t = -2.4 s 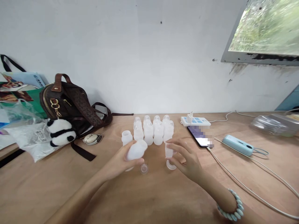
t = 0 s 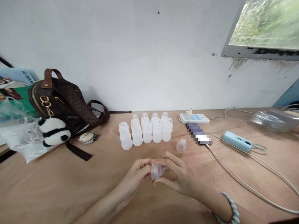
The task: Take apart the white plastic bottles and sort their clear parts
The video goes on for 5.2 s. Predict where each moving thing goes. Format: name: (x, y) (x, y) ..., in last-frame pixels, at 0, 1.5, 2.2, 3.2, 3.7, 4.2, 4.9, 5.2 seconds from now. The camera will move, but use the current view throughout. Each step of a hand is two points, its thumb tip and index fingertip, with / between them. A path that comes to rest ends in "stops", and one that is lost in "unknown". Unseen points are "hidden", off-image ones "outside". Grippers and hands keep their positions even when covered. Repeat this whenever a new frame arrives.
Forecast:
white plastic bottle: (137, 135) (137, 135) (139, 139) (127, 167) (143, 153) (146, 164) (145, 163) (147, 154)
clear screw ring: (156, 171) (173, 156) (172, 156) (174, 157) (174, 157) hidden hidden hidden
clear screw ring: (136, 126) (136, 126) (138, 129) (139, 153) (153, 147) (155, 158) (155, 160) (164, 150)
clear bottle nipple: (161, 170) (130, 168) stops
clear bottle nipple: hidden hidden hidden (143, 148) (157, 144) (161, 158) (162, 160) hidden
clear dome cap: (136, 123) (136, 123) (138, 125) (220, 124) (182, 144) stops
left hand: (158, 168)/(160, 173) (129, 160)/(134, 166) (142, 134)/(140, 121) (137, 179)/(139, 160) (147, 159)/(144, 147) (146, 161)/(150, 149) (146, 161)/(149, 148) (148, 159)/(144, 145)
right hand: (157, 178)/(153, 164) (179, 153)/(171, 154) (176, 148)/(169, 151) (211, 126)/(213, 125) (182, 144)/(181, 138) (150, 161)/(154, 158) (152, 168)/(151, 154) (161, 143)/(161, 152)

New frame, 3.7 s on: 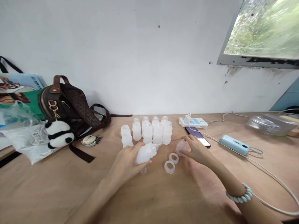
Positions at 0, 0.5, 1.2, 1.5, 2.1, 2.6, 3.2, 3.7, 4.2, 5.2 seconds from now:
white plastic bottle: (145, 154) (148, 164) (148, 164) (149, 155) (148, 154) (151, 152) (151, 153) (139, 149) (138, 150) (140, 141)
clear screw ring: (154, 149) (156, 160) (156, 161) (164, 152) (162, 151) (164, 150) (164, 150) (165, 146) (162, 149) (158, 155)
clear bottle nipple: (158, 146) (162, 159) (162, 161) hidden hidden hidden hidden (171, 148) (167, 149) (163, 155)
left hand: (148, 160)/(146, 149) (147, 163)/(151, 151) (148, 163)/(150, 150) (150, 160)/(145, 147) (148, 158)/(143, 147) (145, 156)/(146, 148) (146, 157)/(145, 148) (138, 147)/(135, 149) (143, 156)/(143, 146) (139, 148)/(146, 150)
right hand: (181, 147)/(181, 141) (151, 162)/(155, 160) (153, 168)/(152, 156) (162, 145)/(162, 154) (165, 144)/(161, 140) (163, 144)/(161, 142) (163, 144)/(160, 145) (167, 149)/(163, 146) (163, 151)/(160, 147) (158, 158)/(156, 153)

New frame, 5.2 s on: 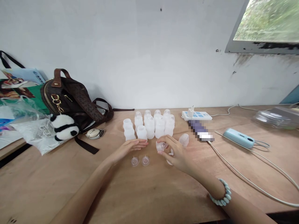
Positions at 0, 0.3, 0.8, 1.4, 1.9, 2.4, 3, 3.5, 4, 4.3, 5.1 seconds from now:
clear screw ring: (160, 147) (159, 147) (159, 147) (161, 146) (165, 145) (176, 151) (165, 152) (165, 152) (162, 157) stops
clear screw ring: (171, 161) (171, 161) (171, 161) (171, 161) (171, 161) (171, 161) (171, 161) (172, 161) (167, 168) stops
clear bottle nipple: (165, 147) (164, 147) (165, 146) (167, 145) (169, 144) (140, 153) (141, 153) (141, 153) (141, 153) (140, 154) (145, 162)
left hand: (141, 140)/(148, 142) (140, 139)/(145, 137) (159, 144)/(163, 148) (169, 145)/(170, 149) (166, 144)/(165, 151) (142, 148)/(139, 153) (139, 148)/(140, 154) (139, 149)/(140, 153) (138, 149)/(140, 154) (137, 150)/(143, 152) (144, 157)/(149, 161)
right hand: (160, 151)/(158, 145) (160, 151)/(158, 145) (161, 153)/(162, 148) (161, 153)/(166, 139) (168, 152)/(177, 136) (180, 152)/(175, 147) (166, 154)/(160, 151) (177, 156)/(166, 154) (171, 165)/(163, 160) (172, 165)/(164, 160) (153, 123)/(149, 116)

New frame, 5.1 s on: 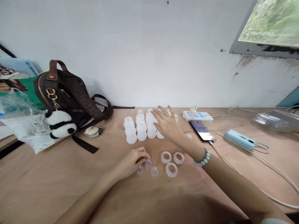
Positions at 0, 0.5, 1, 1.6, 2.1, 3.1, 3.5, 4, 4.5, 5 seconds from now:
white plastic bottle: (151, 128) (155, 134) (157, 164) (141, 149) (157, 146) (156, 151) (156, 151) (150, 142) (150, 142) (153, 133)
clear screw ring: (151, 120) (163, 123) (172, 154) (151, 141) (166, 143) (166, 148) (166, 148) (174, 141) stops
clear bottle nipple: hidden (167, 119) (181, 151) (156, 136) (172, 142) (171, 147) (172, 146) (180, 141) stops
clear dome cap: (151, 116) (167, 119) (181, 150) (187, 140) (194, 135) stops
left hand: (146, 157)/(151, 162) (146, 147)/(148, 137) (150, 170)/(157, 152) (147, 155)/(144, 142) (150, 150)/(158, 137) (154, 154)/(158, 140) (152, 154)/(158, 140) (153, 144)/(153, 134) (146, 152)/(146, 143) (150, 144)/(156, 142)
right hand: (156, 122)/(152, 115) (165, 123)/(166, 118) (175, 142)/(180, 147) (197, 143)/(194, 139) (169, 142)/(166, 140) (161, 162)/(163, 138) (163, 157)/(162, 140) (173, 145)/(170, 136) stops

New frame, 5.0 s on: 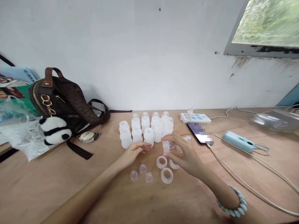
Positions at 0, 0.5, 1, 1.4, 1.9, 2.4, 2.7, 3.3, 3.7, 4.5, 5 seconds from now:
white plastic bottle: (135, 122) (135, 122) (135, 122) (135, 122) (135, 122) (135, 122) (135, 122) (135, 122) (135, 122) (156, 156) (129, 148)
clear screw ring: (166, 147) (161, 149) (154, 158) (156, 159) (166, 148) (167, 153) stops
clear ring with nipple: (135, 118) (135, 118) (135, 118) (135, 118) (135, 118) (135, 118) (135, 118) (135, 118) (135, 117) (168, 151) (138, 135)
clear bottle nipple: (171, 146) (167, 148) (161, 158) (163, 158) (134, 157) (135, 162) stops
clear dome cap: (135, 116) (135, 116) (135, 116) (135, 116) (135, 116) (135, 116) (135, 116) (135, 116) (134, 114) (177, 149) (190, 120)
left hand: (145, 149)/(152, 147) (158, 150)/(161, 153) (162, 157)/(164, 161) (162, 157)/(162, 161) (136, 151)/(133, 159) (134, 154)/(136, 159) (134, 155)/(136, 159) (129, 129)/(131, 127) (137, 115)/(134, 113) (154, 161)/(154, 153) (139, 152)/(136, 149)
right hand: (165, 152)/(161, 142) (161, 155)/(163, 148) (157, 166)/(156, 157) (156, 169)/(157, 155) (174, 148)/(164, 148) (174, 155)/(166, 154) (167, 171)/(164, 163) (171, 161)/(168, 159) (169, 150)/(168, 153) (166, 152)/(170, 150) (190, 124)/(188, 121)

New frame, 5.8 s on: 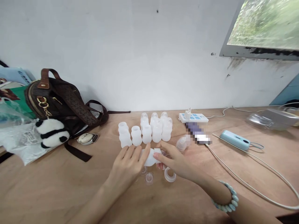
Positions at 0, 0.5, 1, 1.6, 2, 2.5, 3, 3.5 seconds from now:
white plastic bottle: (136, 136) (136, 136) (136, 136) (136, 136) (136, 136) (136, 136) (136, 127) (135, 126)
white plastic bottle: (150, 157) (150, 153) (150, 153) (135, 138) (138, 147) (136, 148) (138, 139) (137, 137)
clear ring with nipple: (159, 155) (161, 150) (162, 150) (168, 145) (165, 149) (164, 150) stops
left hand: (142, 155)/(149, 145) (150, 160)/(147, 155) (148, 157)/(147, 151) (138, 140)/(138, 131) (144, 150)/(142, 143) (129, 153)/(132, 156) (133, 144)/(142, 148) (137, 144)/(143, 147)
right hand: (152, 156)/(155, 156) (156, 161)/(156, 141) (159, 159)/(156, 145) (165, 150)/(163, 140) (162, 155)/(160, 145) (161, 158)/(159, 147) (162, 157)/(159, 146) (160, 157)/(156, 148)

